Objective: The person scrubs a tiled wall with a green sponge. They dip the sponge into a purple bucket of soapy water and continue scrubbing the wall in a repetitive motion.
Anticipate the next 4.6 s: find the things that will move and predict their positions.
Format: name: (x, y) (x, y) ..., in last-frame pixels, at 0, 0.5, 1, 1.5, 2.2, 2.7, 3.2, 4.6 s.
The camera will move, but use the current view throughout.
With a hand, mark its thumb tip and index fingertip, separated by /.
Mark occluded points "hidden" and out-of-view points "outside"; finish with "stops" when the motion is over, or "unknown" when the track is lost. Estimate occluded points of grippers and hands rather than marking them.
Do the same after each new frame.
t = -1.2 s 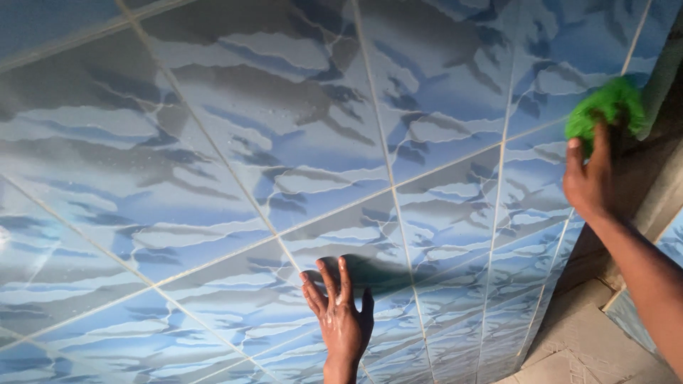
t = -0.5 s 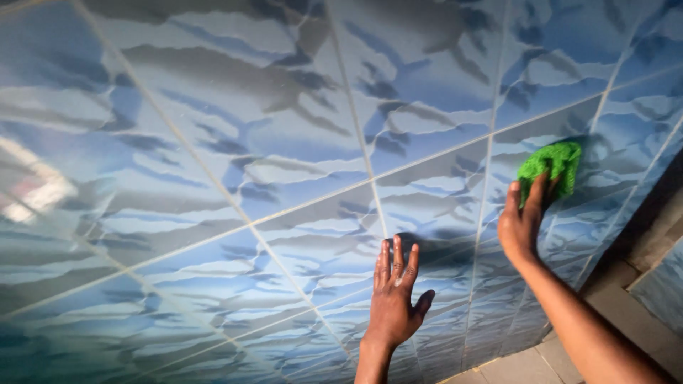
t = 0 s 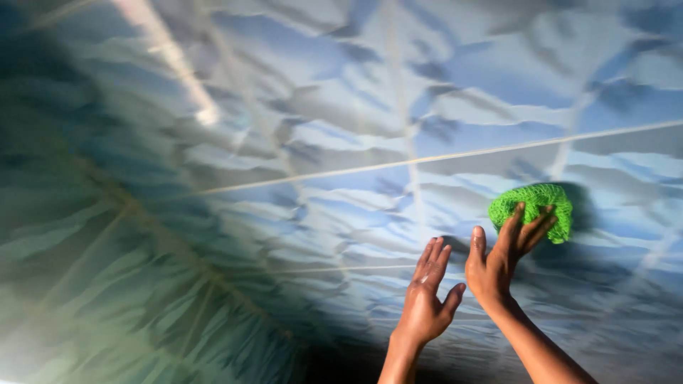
green mesh sponge: (530, 210) (358, 191) (254, 207) (321, 228) (500, 252) (633, 246) outside (488, 262)
left hand: (460, 287)/(446, 245) (331, 276)/(324, 261) (305, 312)/(304, 300) (341, 322)/(341, 310) (475, 305)/(465, 275) (533, 292)/(522, 252) (528, 291)/(508, 246) (435, 306)/(417, 267)
right hand: (474, 229)/(522, 203) (322, 238)/(335, 198) (271, 244)/(253, 224) (340, 251)/(331, 243) (517, 283)/(510, 275) (645, 279)/(637, 270) outside (443, 283)/(477, 258)

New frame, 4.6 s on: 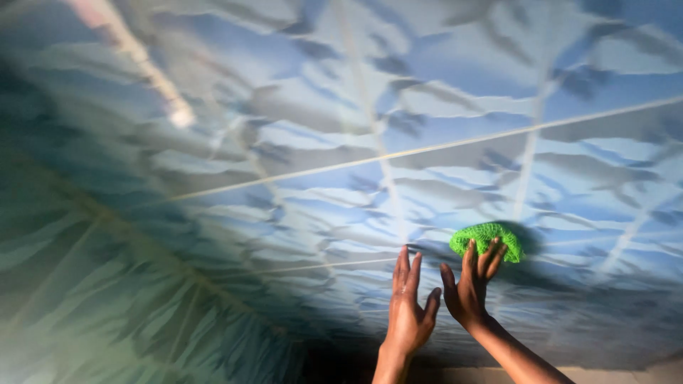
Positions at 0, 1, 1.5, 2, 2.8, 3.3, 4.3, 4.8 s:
green mesh sponge: (486, 241) (275, 244) (322, 255) (439, 258) (558, 305) (476, 283) outside outside
left hand: (437, 291)/(416, 253) (343, 359)/(313, 337) (358, 356)/(330, 330) (432, 316)/(400, 283) (547, 312)/(558, 311) (460, 294)/(452, 269) (8, 75)/outside (70, 15)/outside
right hand: (442, 266)/(474, 239) (297, 272)/(279, 258) (343, 269)/(338, 267) (457, 278)/(451, 275) (595, 298)/(577, 291) (501, 283)/(488, 269) unknown

